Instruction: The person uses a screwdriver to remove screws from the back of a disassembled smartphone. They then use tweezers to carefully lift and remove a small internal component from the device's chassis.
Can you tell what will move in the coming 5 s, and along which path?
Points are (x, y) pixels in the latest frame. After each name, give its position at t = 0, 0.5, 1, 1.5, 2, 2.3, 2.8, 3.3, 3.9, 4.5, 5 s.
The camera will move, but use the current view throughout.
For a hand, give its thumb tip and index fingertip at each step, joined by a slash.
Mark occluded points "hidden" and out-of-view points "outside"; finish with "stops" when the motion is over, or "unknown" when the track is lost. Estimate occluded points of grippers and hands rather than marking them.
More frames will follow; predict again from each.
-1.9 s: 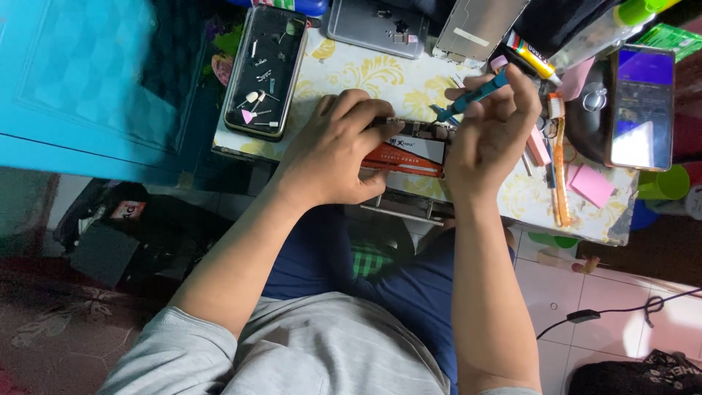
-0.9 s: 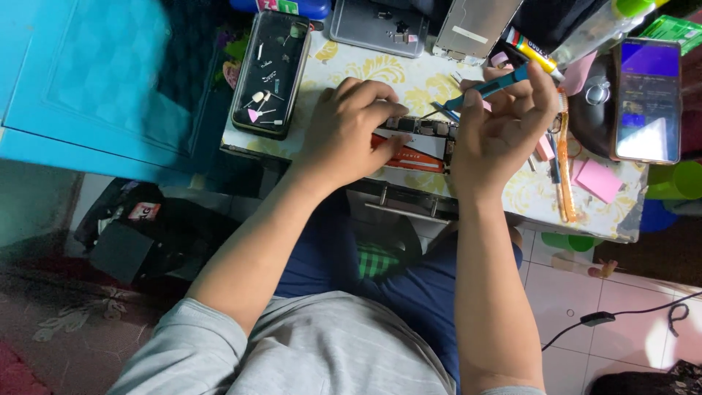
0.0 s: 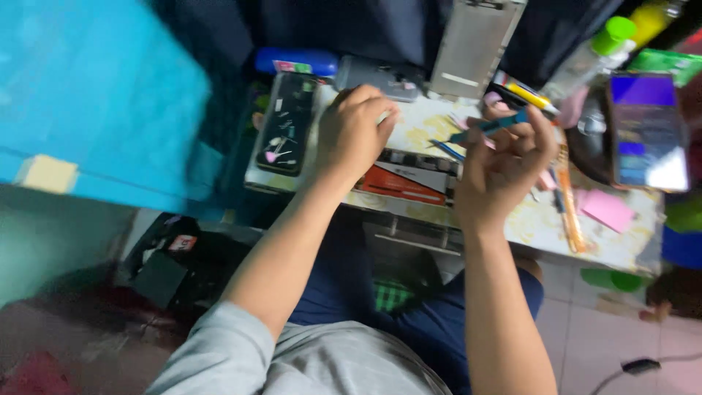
opened smartphone with orange battery: (406, 178) (406, 178) (406, 178) (401, 175) (399, 174) (379, 138) (377, 134) (378, 123) (377, 122) (378, 122) (380, 129)
teal screwdriver: (488, 127) (489, 128) (527, 157) (488, 165) stops
blue plastic pry tool: (446, 150) (446, 150) (446, 150) (446, 150) (446, 150) (446, 150) (446, 150) (421, 146) (410, 149) (415, 148) (415, 156)
left hand: (395, 117)/(398, 115) (377, 79)/(384, 75) (401, 178)/(385, 129) (386, 199)/(392, 138) (382, 193)/(392, 143) (376, 178)/(350, 104) (403, 151)/(381, 109) (393, 147)/(366, 98) (391, 146)/(366, 97) (392, 149)/(369, 102) (398, 149)/(374, 123)
right hand: (483, 131)/(539, 110) (477, 133)/(524, 117) (531, 157)/(557, 186) (495, 176)/(498, 194) (439, 169)/(445, 152) (421, 164)/(424, 159) (460, 150)/(463, 150) (431, 150)/(428, 141) (411, 153)/(415, 152) (418, 154)/(420, 150) (418, 159)/(420, 157)

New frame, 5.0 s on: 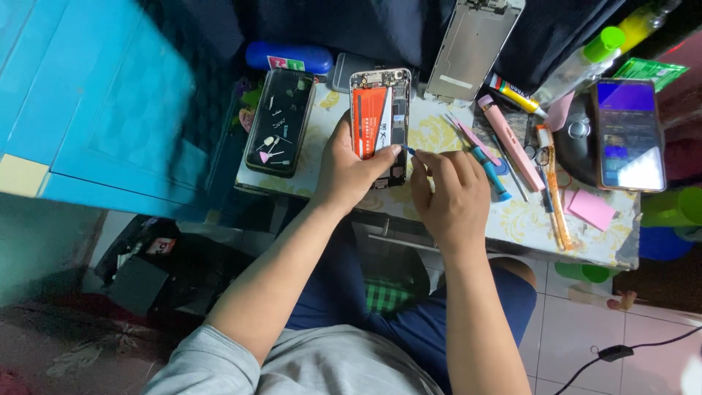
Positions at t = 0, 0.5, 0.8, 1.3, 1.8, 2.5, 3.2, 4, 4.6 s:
left hand: (398, 147)/(372, 120) (398, 145)/(372, 118) (396, 144)/(369, 116) (397, 144)/(370, 116) (397, 144)/(370, 115) stops
right hand: (418, 157)/(421, 155) (409, 161)/(416, 167) (414, 159)/(421, 166) (424, 152)/(426, 159) (425, 151)/(424, 155) (411, 162)/(416, 169) (420, 154)/(422, 161) (413, 158)/(419, 167) (411, 163)/(418, 168)

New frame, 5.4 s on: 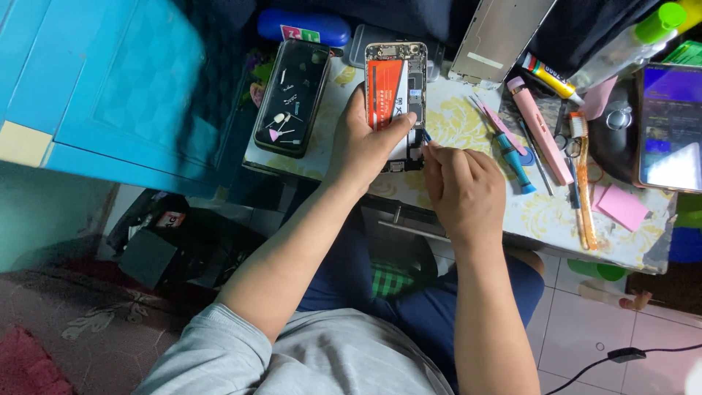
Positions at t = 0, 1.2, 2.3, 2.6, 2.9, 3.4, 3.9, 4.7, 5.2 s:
opened smartphone with orange battery: (395, 105) (384, 104) (358, 98) (360, 96) (366, 97) (372, 95) stops
teal screwdriver: (513, 161) (513, 161) (431, 165) (426, 159) (425, 158) (422, 144) (422, 156) (434, 151) (438, 154)
blue plastic pry tool: (427, 138) (453, 125) stops
left hand: (412, 114)/(383, 87) (402, 119)/(384, 92) (367, 129)/(344, 71) (367, 129)/(348, 72) (372, 129)/(356, 74) (371, 127)/(364, 78) (369, 127)/(360, 88) (368, 125)/(350, 78) (376, 124)/(354, 73)
right hand: (425, 148)/(434, 157) (456, 147)/(447, 139) (431, 172)/(448, 177) (426, 165)/(446, 171) (425, 162)/(444, 166) (432, 136)/(437, 156) (422, 157)/(421, 153) (423, 151)/(425, 150) (426, 152)/(427, 149)

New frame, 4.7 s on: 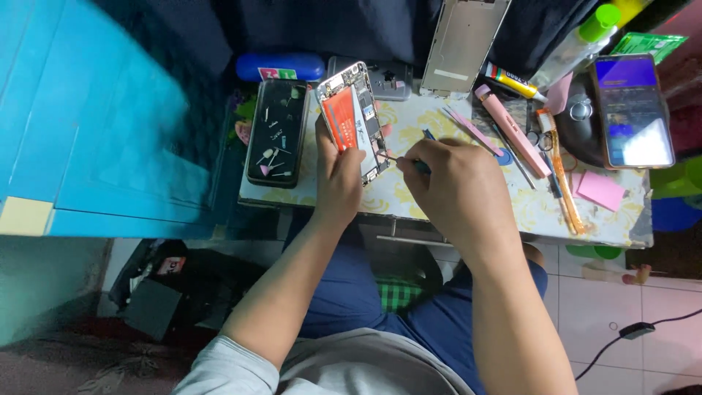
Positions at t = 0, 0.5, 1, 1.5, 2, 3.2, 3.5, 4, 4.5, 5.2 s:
opened smartphone with orange battery: (352, 124) (354, 124) (356, 125) (355, 124) (354, 124) (356, 125) (356, 125) (375, 152) (406, 170) (390, 177)
teal screwdriver: (419, 166) (422, 168) (426, 172) (427, 169) (417, 168) (425, 171) (427, 172) (487, 163) stops
blue plastic pry tool: (429, 136) (429, 136) (429, 136) (429, 136) (429, 136) (429, 136) (429, 136) (429, 136) (429, 136) (430, 177)
left hand: (354, 148)/(331, 107) (362, 146)/(334, 102) (364, 145)/(334, 100) (366, 144)/(334, 102) (358, 148)/(333, 110) (361, 143)/(336, 103) (363, 143)/(334, 100) (354, 140)/(325, 102) (374, 181)/(425, 147) (399, 192)/(396, 145)
right hand: (410, 166)/(411, 163) (412, 165)/(412, 163) (417, 169)/(415, 164) (417, 169)/(415, 162) (408, 164)/(412, 158) (416, 167)/(415, 163) (417, 168)/(417, 162) (484, 165)/(486, 151) (451, 159)/(462, 152) (448, 185)/(442, 182)

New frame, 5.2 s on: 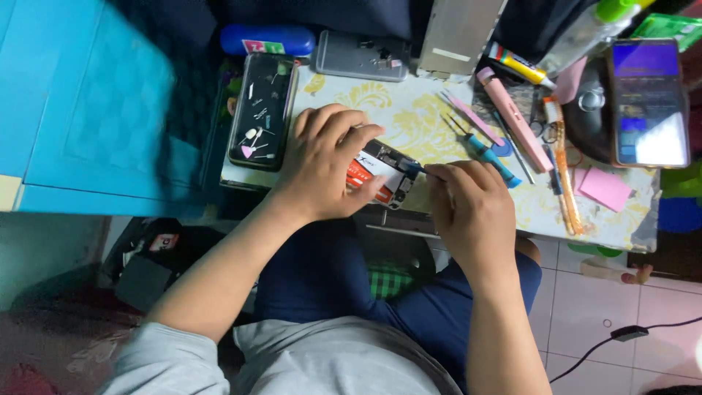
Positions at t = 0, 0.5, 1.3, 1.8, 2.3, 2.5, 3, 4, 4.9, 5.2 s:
blue plastic pry tool: (419, 169) (409, 168) (413, 168) (403, 170) (402, 171) (403, 172) (405, 170) (431, 152) hidden hidden
left hand: (383, 183)/(383, 133) (370, 189)/(376, 156) (372, 189)/(373, 162) (371, 190)/(378, 158) (371, 188)/(386, 154) (370, 183)/(390, 152) (388, 166)/(401, 158) (400, 153)/(398, 159) (376, 152)/(385, 160) (374, 157)/(379, 162)
right hand: (437, 178)/(430, 174) (428, 171)/(420, 166) (431, 170)/(425, 169) (422, 178)/(411, 171) (417, 190)/(410, 178) (420, 190)/(413, 178) (421, 188)/(416, 178) (449, 172)/(447, 162) (404, 157)/(394, 146) (403, 157)/(392, 145)

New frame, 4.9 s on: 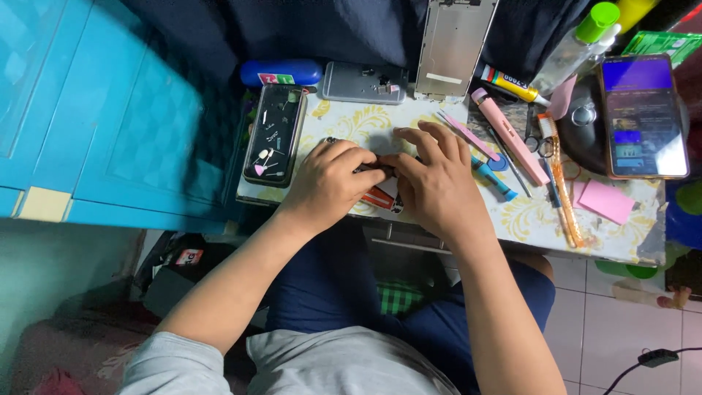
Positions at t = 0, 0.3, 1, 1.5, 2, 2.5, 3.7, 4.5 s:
small dark phone component: (383, 166) (380, 163) (382, 165) (378, 163) (383, 164) (394, 160) (402, 152) (402, 151)
left hand: (374, 167)/(382, 174) (372, 172)/(377, 177) (374, 177)/(382, 144) (371, 175)/(373, 139) (378, 177)/(382, 146) (378, 166)/(385, 163) (364, 85)/(370, 85) (363, 89)/(365, 95)
right hand: (401, 172)/(391, 161) (400, 172)/(389, 161) (396, 170)/(395, 162) (394, 169)/(395, 163) (394, 167)/(395, 158) (404, 160)/(406, 160) (413, 156)/(415, 152) (410, 157)/(413, 153)

